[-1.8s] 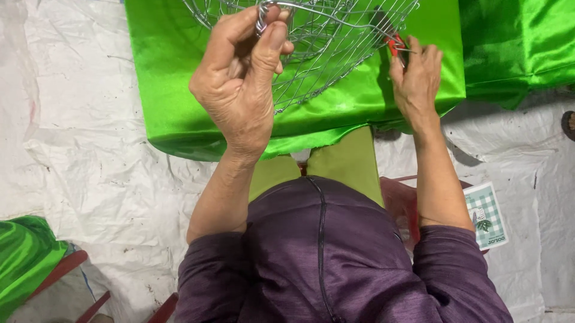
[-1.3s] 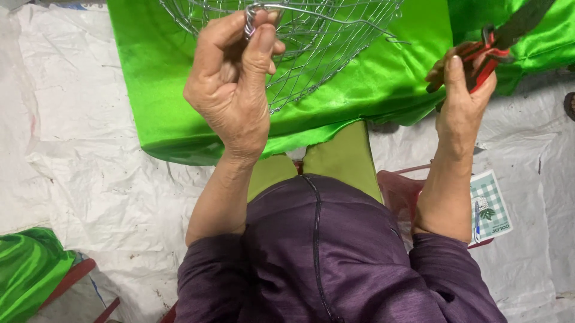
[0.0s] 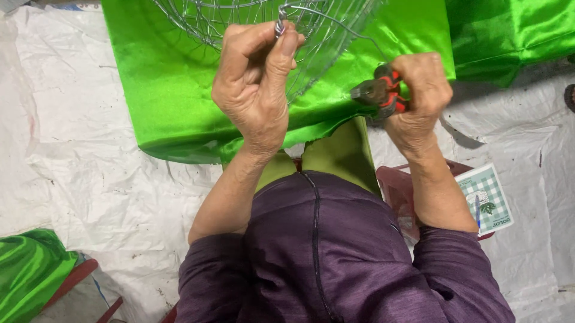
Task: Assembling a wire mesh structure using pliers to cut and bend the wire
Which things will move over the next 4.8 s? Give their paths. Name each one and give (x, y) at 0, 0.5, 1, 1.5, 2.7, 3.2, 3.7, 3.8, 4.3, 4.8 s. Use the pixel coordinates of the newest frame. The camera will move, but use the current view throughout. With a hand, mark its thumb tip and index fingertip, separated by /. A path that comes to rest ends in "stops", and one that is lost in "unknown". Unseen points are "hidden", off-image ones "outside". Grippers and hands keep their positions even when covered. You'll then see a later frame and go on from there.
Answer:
red and black pliers: (385, 92) (351, 100) (352, 104) (421, 86) (374, 121) (384, 128) (385, 126) (386, 126) (398, 122) (393, 108)
flat wire mesh panel: (323, 36) (327, 38) (330, 38) (342, 50) (326, 54) (336, 57) (335, 58) (333, 57) (331, 58) (326, 56)
left hand: (287, 37)/(280, 29) (300, 45)/(245, 6) (309, 56)/(286, 45) (301, 38)/(269, 8) (265, 38)/(253, 12) (286, 62)/(275, 36) (279, 62)/(271, 39) (278, 62)/(270, 39) stops
right hand: (384, 76)/(388, 72) (348, 88)/(351, 83) (350, 93)/(346, 92) (423, 67)/(426, 66) (368, 147)/(341, 129) (385, 151)/(351, 145) (383, 147)/(354, 147) (385, 147)/(359, 149) (394, 155)/(370, 149) (377, 130)/(372, 126)

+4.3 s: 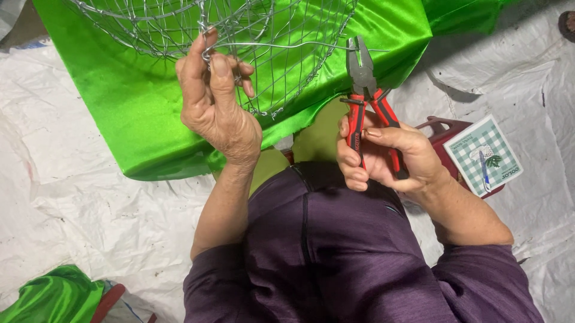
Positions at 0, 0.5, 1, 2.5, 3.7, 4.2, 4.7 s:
red and black pliers: (367, 100) (363, 84) (350, 92) (357, 60) (357, 95) (353, 95) (348, 81)
flat wire mesh panel: (280, 47) (276, 46) (275, 37) (240, 38) (245, 33) (251, 33) (240, 37)
left hand: (218, 63)/(202, 40) (218, 64)/(203, 43) (288, 83)/(266, 48) (336, 28)/(314, 42) (323, 61)/(312, 63) (320, 61)/(311, 66) (314, 48)/(303, 70)
right hand: (369, 136)/(345, 134) (351, 111)/(346, 107) (342, 121)/(337, 116) (345, 81)/(362, 42) (350, 124)/(335, 95) (346, 122)/(341, 118) (349, 97)/(347, 56)

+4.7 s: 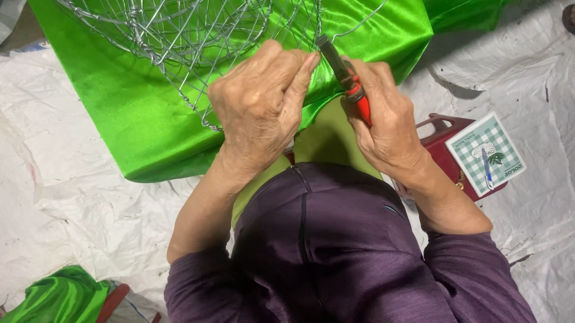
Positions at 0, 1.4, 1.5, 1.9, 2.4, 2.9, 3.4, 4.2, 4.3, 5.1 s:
red and black pliers: (349, 83) (362, 76) (358, 76) (342, 80) (361, 63) (392, 48) (362, 69) (327, 102) (325, 102) (328, 91)
flat wire mesh panel: (238, 40) (243, 39) (241, 40) (244, 41) (273, 45) (262, 52) (262, 50) (272, 53) (274, 51) (290, 32)
left hand: (313, 52)/(302, 74) (308, 60)/(293, 85) (303, 60)/(285, 89) (294, 57)/(276, 88) (279, 61)/(259, 12) (250, 83)/(211, 61) (235, 61)/(214, 61) (267, 74)/(251, 72) (270, 73)/(256, 73) (292, 77)/(265, 56)
right hand: (349, 99)/(347, 58) (351, 95)/(355, 55) (348, 95)/(349, 53) (339, 98)/(332, 58) (353, 89)/(352, 47) (373, 69)/(373, 36) (351, 103)/(344, 59) (330, 135)/(310, 105) (327, 134)/(311, 106) (322, 120)/(313, 119)

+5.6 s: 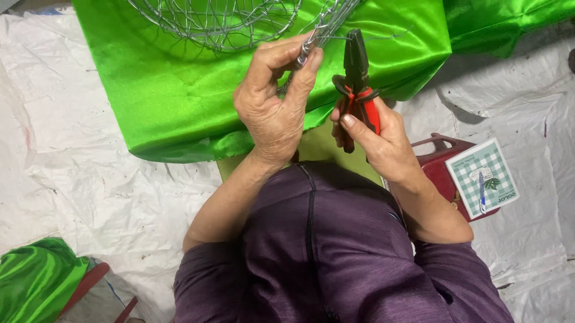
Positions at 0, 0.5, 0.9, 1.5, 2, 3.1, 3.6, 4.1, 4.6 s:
red and black pliers: (357, 90) (336, 107) (336, 105) (347, 109) (397, 86) (463, 32) (498, 27) (466, 43) (397, 80)
flat wire mesh panel: (325, 25) (337, 22) (348, 22) (333, 16) (369, 7) (385, 6) (384, 1) outside (360, 9)
left hand: (317, 56)/(304, 51) (314, 48)/(293, 34) (324, 49)/(286, 8) (329, 23)/(322, 19) outside outside/(329, 17) outside/(346, 15) (350, 33)/outside (295, 58)/(303, 27)
right hand: (345, 119)/(339, 87) (329, 135)/(309, 107) (334, 133)/(320, 129) (340, 134)/(325, 105) (381, 116)/(372, 91) (499, 33)/outside (475, 29)/outside (463, 39)/outside (385, 85)/(399, 49)

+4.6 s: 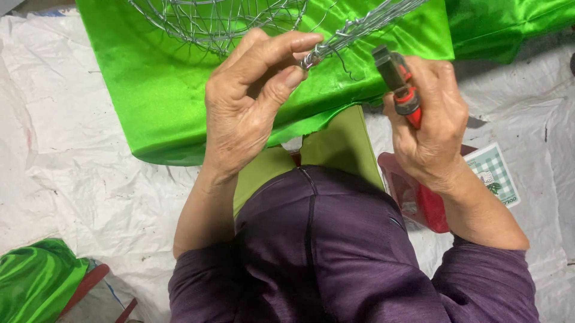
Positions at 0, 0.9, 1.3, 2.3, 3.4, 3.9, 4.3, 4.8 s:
red and black pliers: (402, 90) (428, 61) (438, 49) (466, 43) outside outside outside (436, 23)
flat wire mesh panel: (368, 22) (374, 17) (372, 18) (382, 13) hidden hidden outside outside
left hand: (303, 69)/(311, 39) (336, 50)/(330, 34) (349, 36)/(344, 18) (364, 29)/(371, 9) unknown
right hand: (391, 95)/(404, 59) (427, 68)/(454, 20) (439, 66)/(475, 9) (424, 70)/(437, 54) outside unknown

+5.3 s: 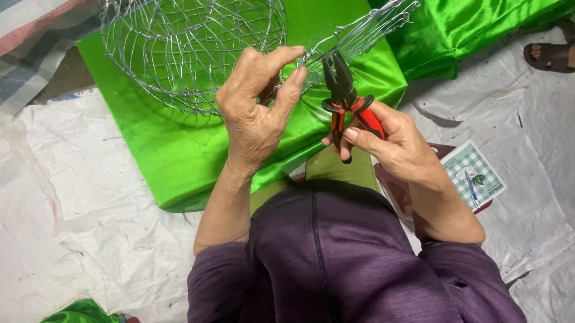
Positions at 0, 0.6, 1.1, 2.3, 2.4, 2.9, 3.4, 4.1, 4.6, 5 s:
red and black pliers: (347, 103) (350, 103) (367, 102) (353, 108) (352, 109) (358, 115) (352, 118) (401, 130) (396, 115) (387, 105)
flat wire mesh panel: (346, 43) (334, 49) (343, 53) (333, 63) (335, 64) (343, 66) (348, 63) (380, 67) (395, 60) (395, 48)
left hand: (303, 70)/(298, 52) (298, 84)/(290, 63) (312, 90)/(306, 70) (312, 88)/(304, 48) (314, 88)/(301, 47) (324, 97)/(316, 62) (319, 99)/(323, 87) (372, 135)/(373, 125) (385, 116)/(388, 102) (375, 85)/(376, 70)
right hand: (347, 133)/(332, 113) (351, 131)/(347, 110) (372, 128)/(368, 97) (350, 130)/(345, 111) (349, 129)/(344, 113) (355, 136)/(350, 117) (349, 138)/(343, 116) (380, 147)/(378, 145) (387, 135)/(383, 121) (383, 127)/(374, 111)

